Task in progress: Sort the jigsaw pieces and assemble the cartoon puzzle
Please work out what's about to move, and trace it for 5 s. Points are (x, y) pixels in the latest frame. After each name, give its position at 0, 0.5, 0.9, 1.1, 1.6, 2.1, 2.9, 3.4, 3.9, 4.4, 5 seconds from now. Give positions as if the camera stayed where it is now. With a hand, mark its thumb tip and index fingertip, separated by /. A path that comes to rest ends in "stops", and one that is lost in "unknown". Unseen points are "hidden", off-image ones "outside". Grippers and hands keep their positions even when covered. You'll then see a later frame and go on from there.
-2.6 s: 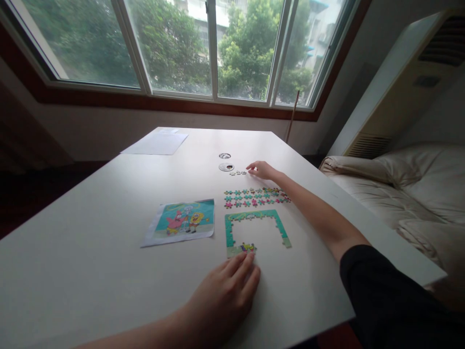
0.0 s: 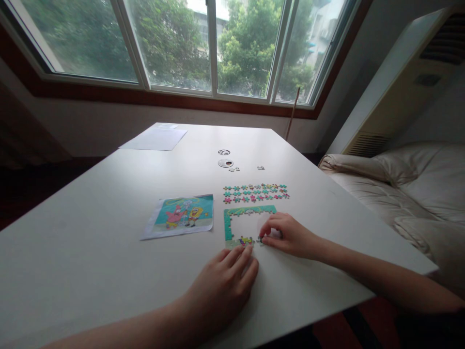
pale green patterned jigsaw piece: (259, 169) (259, 169) (259, 167) (260, 168) (254, 181) (255, 239) stops
left hand: (248, 277)/(257, 264) (247, 277)/(256, 265) (246, 278)/(256, 263) (246, 278)/(255, 264) (247, 278)/(256, 264) (249, 277)/(257, 263) (249, 277)/(257, 264) (258, 285)/(264, 261) stops
right hand: (265, 241)/(262, 239) (264, 186)/(262, 186) (259, 169)/(257, 165) (259, 169)/(258, 167) (254, 181)/(255, 180) (257, 239)/(257, 238) (263, 237)/(263, 234) (265, 244)/(266, 238) (264, 229)/(263, 226) (268, 170)/(264, 166) (263, 169)/(263, 167)

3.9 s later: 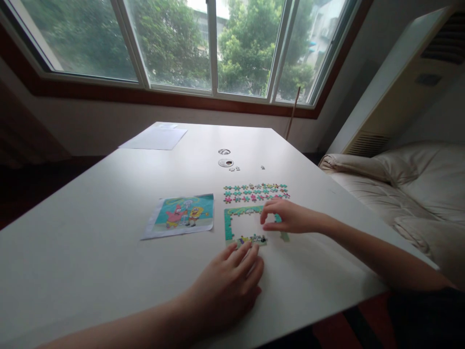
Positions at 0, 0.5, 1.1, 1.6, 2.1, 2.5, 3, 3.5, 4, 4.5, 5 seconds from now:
green and black jigsaw piece: (263, 168) (263, 168) (263, 168) (270, 236) stops
light green jigsaw edge piece: (238, 169) (238, 169) (238, 169) (238, 169) (238, 169) (238, 169) (238, 169) (237, 168) (248, 183) (278, 236) (283, 236)
left hand: (259, 286)/(264, 263) (258, 284)/(264, 266) (259, 286)/(264, 265) (267, 288)/(269, 263) (267, 289)/(270, 265) (266, 289)/(270, 265) (264, 287)/(269, 265) (264, 289)/(270, 264) (263, 288)/(269, 264) (268, 284)/(272, 259) (284, 272)/(286, 244)
right hand: (265, 228)/(264, 226) (268, 170)/(264, 165) (264, 168)/(263, 167) (273, 238)/(271, 234) (268, 238)/(265, 235) (270, 242)/(270, 237) (250, 187)/(249, 186) (238, 169)/(236, 167) (248, 182)/(248, 181) (278, 237)/(277, 235) (289, 240)/(284, 230)

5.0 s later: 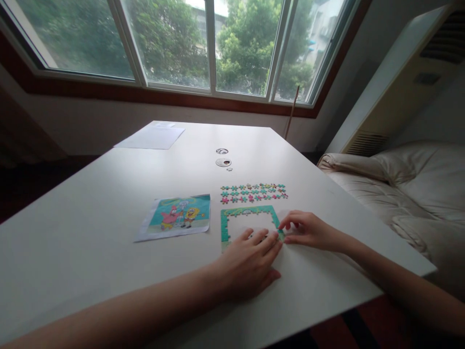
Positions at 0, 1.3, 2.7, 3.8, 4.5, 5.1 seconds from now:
light green jigsaw edge piece: (230, 169) (230, 169) (273, 234) (276, 237) stops
left hand: (281, 275)/(283, 246) (269, 289)/(272, 257) (266, 287)/(271, 259) (278, 288)/(278, 259) stops
right hand: (286, 242)/(282, 232) (256, 186)/(252, 185) (274, 234)/(274, 232) (279, 234)/(280, 232) (276, 236)/(278, 236) (280, 243)/(279, 238)

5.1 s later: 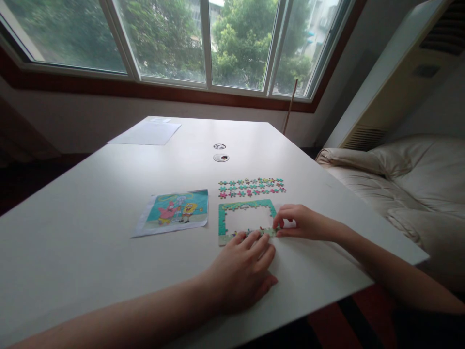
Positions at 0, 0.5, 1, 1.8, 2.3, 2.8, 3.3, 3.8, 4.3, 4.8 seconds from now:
light green jigsaw edge piece: (272, 232) (272, 232) (272, 243) stops
assembled green puzzle border: (249, 221) (249, 221) (249, 221) (249, 228) stops
left hand: (277, 281)/(275, 252) (279, 285)/(275, 252) (262, 281)/(270, 243) (225, 246)/(225, 213) (221, 256)/(221, 214) unknown
right hand: (277, 235)/(277, 231) (277, 236)/(277, 231) (280, 223)/(269, 202) (283, 246)/(268, 207) unknown

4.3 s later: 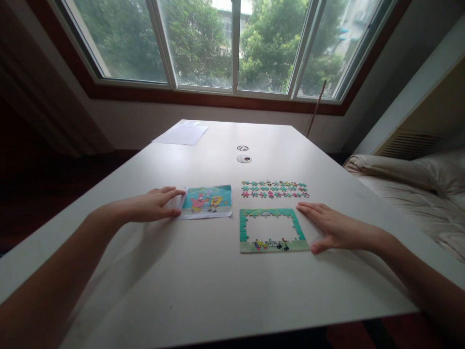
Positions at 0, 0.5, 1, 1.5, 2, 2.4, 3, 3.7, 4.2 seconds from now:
teal jigsaw piece: (302, 185) (302, 185) (302, 185) (302, 185) (302, 185) (302, 185) (305, 184) (304, 184) (262, 224)
left hand: (181, 212)/(184, 192) (195, 215)/(200, 196) (232, 238)/(238, 216) (230, 235)/(234, 214) (237, 244)/(244, 222) (237, 245)/(244, 223) (239, 250)/(246, 238) (238, 250)/(245, 238) (239, 263)/(246, 249)

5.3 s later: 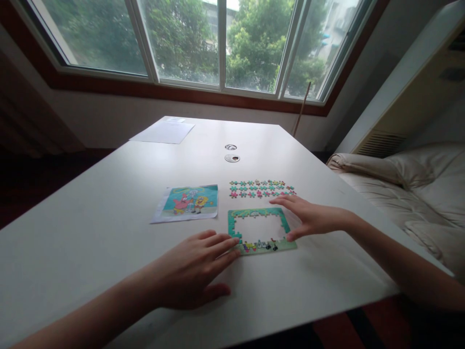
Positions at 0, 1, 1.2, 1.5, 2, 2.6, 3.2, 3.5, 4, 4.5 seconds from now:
left hand: (230, 289)/(245, 257) (230, 290)/(246, 258) (231, 289)/(245, 258) (228, 281)/(240, 253) (225, 252)/(232, 235) (223, 251)/(231, 235) (222, 250)/(230, 232) (223, 251)/(232, 233) (223, 251)/(231, 234) (224, 246)/(232, 229)
right hand: (289, 240)/(270, 203) (296, 251)/(280, 206) (296, 252)/(281, 206) unknown

